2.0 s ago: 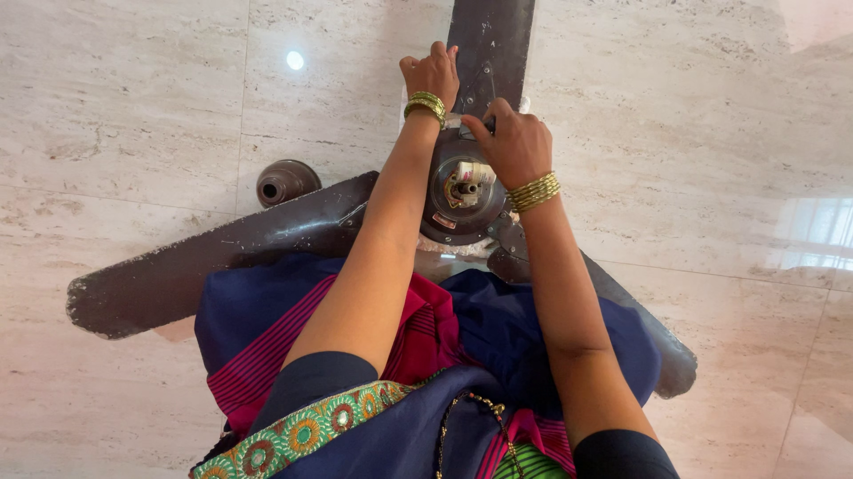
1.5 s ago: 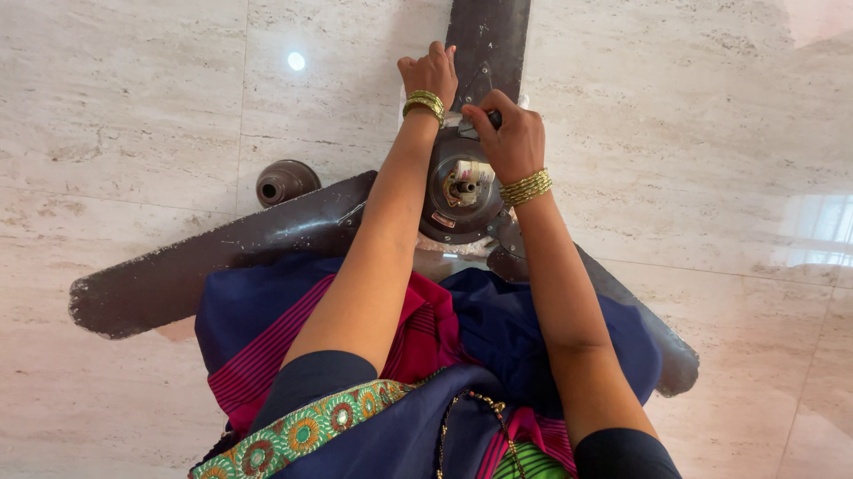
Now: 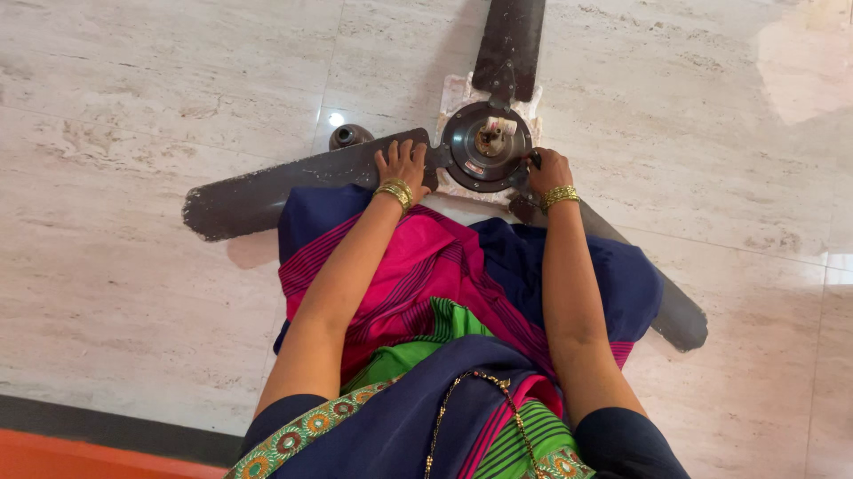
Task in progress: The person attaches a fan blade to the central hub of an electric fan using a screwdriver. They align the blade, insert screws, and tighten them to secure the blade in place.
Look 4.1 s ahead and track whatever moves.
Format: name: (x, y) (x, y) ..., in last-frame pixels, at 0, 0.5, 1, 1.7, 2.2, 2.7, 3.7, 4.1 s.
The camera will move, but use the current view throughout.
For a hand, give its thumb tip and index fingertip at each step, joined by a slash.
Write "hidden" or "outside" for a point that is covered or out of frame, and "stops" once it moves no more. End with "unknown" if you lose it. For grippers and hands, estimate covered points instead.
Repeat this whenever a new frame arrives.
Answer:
black-handled screwdriver: (534, 160) (553, 194) (561, 186) (554, 145) (556, 141) (554, 140) (520, 90) (509, 91)
left hand: (426, 190)/(420, 143) (417, 186)/(420, 142) (453, 201)/(445, 155) (457, 131)/(454, 115) (453, 126)/(469, 114) (449, 129)/(476, 112) (452, 131)/(464, 108) (451, 120)/(469, 104)
right hand: (529, 159)/(528, 157) (552, 200)/(544, 185) (564, 190)/(550, 181) (542, 132)/(545, 134) (542, 126)/(545, 130) (539, 126)/(543, 131) (521, 94)/(533, 68) (512, 94)/(519, 73)

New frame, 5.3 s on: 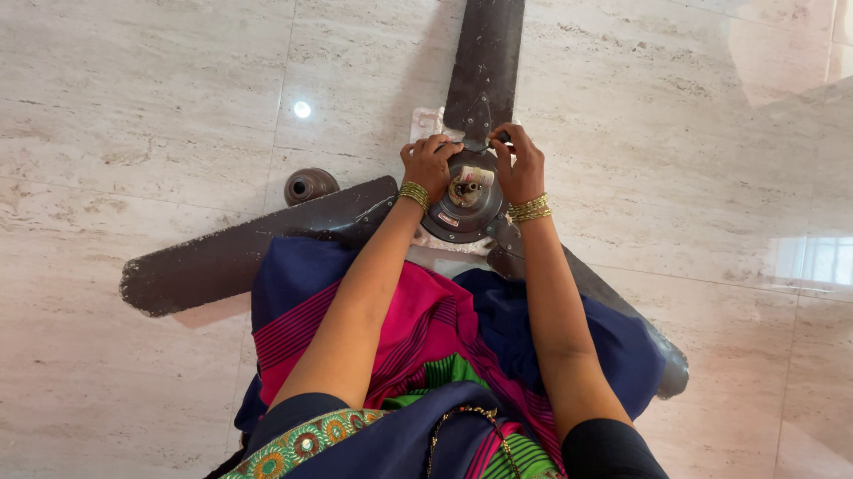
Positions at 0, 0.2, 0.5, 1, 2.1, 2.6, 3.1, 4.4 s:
right hand: (497, 138)/(497, 131) (493, 134)/(508, 134) (503, 148)/(499, 132) (486, 142)/(496, 136) (498, 137)/(515, 137) (511, 141)/(514, 127) (507, 140)/(509, 134) (499, 152)/(501, 130)

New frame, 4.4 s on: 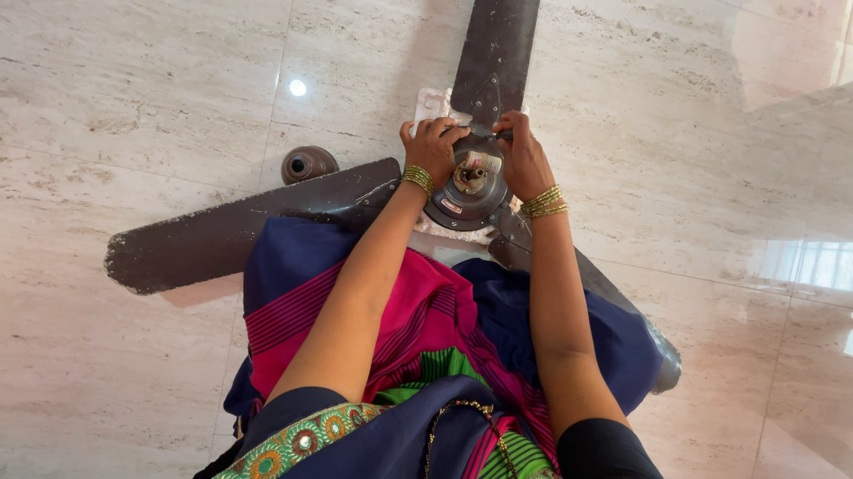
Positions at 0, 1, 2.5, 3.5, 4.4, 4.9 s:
black-handled screwdriver: (503, 133) (510, 132) (510, 129) (509, 132) (524, 125) (499, 129)
right hand: (502, 141)/(506, 118) (495, 125)/(519, 137) (497, 130)/(515, 127) (513, 135)/(514, 116) (526, 125)/(533, 112) (509, 134)/(505, 118)

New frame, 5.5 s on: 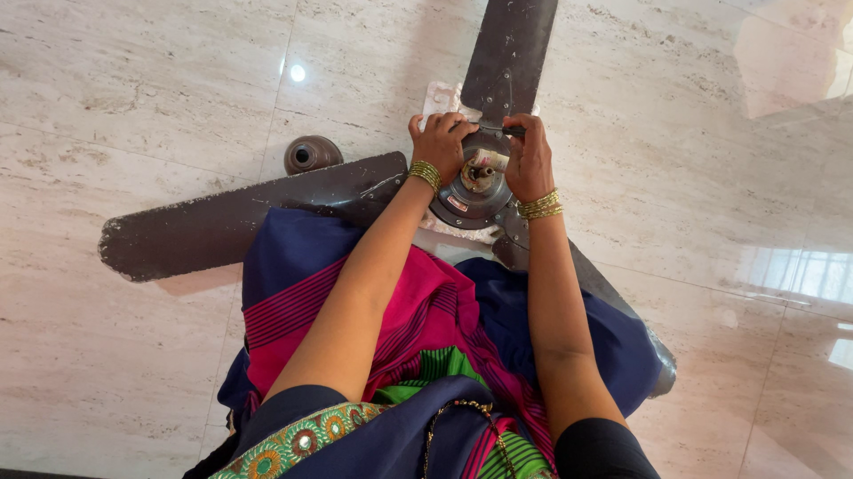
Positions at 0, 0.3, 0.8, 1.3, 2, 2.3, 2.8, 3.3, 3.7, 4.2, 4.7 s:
right hand: (518, 139)/(513, 121) (508, 135)/(518, 113) (514, 138)/(514, 113) (514, 141)/(513, 112) (506, 130)/(513, 119) (510, 128)/(520, 123) (519, 129)/(523, 117) (508, 128)/(521, 124) (522, 120)/(534, 122) (510, 129)/(518, 132) (508, 139)/(514, 133)

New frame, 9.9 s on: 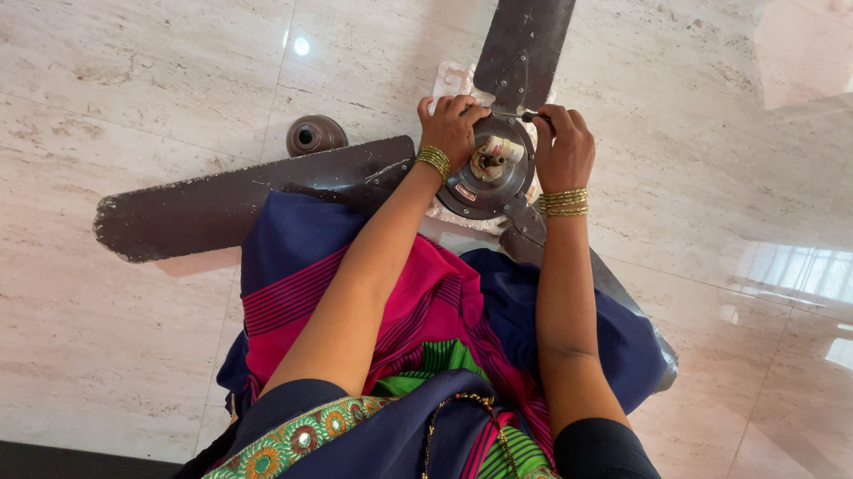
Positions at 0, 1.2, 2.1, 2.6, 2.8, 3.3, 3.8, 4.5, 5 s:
black-handled screwdriver: (530, 117) (527, 115) (517, 118) (496, 117) (527, 134) (551, 152) (522, 126) (512, 113) hidden
left hand: (465, 125)/(485, 114) (464, 124)/(484, 116) (463, 120)/(486, 105) (466, 121)/(487, 107) (459, 127)/(482, 108) (445, 220)/(454, 176) (448, 236)/(461, 189) (450, 230)/(462, 184) (452, 230)/(464, 184)
right hand: (539, 114)/(542, 113) (539, 120)/(537, 111) (528, 125)/(518, 117) (493, 121)/(505, 125) (528, 137)/(531, 130) (557, 160)/(560, 144) (524, 122)/(526, 121) (508, 113)/(524, 113) (508, 105)/(520, 104)

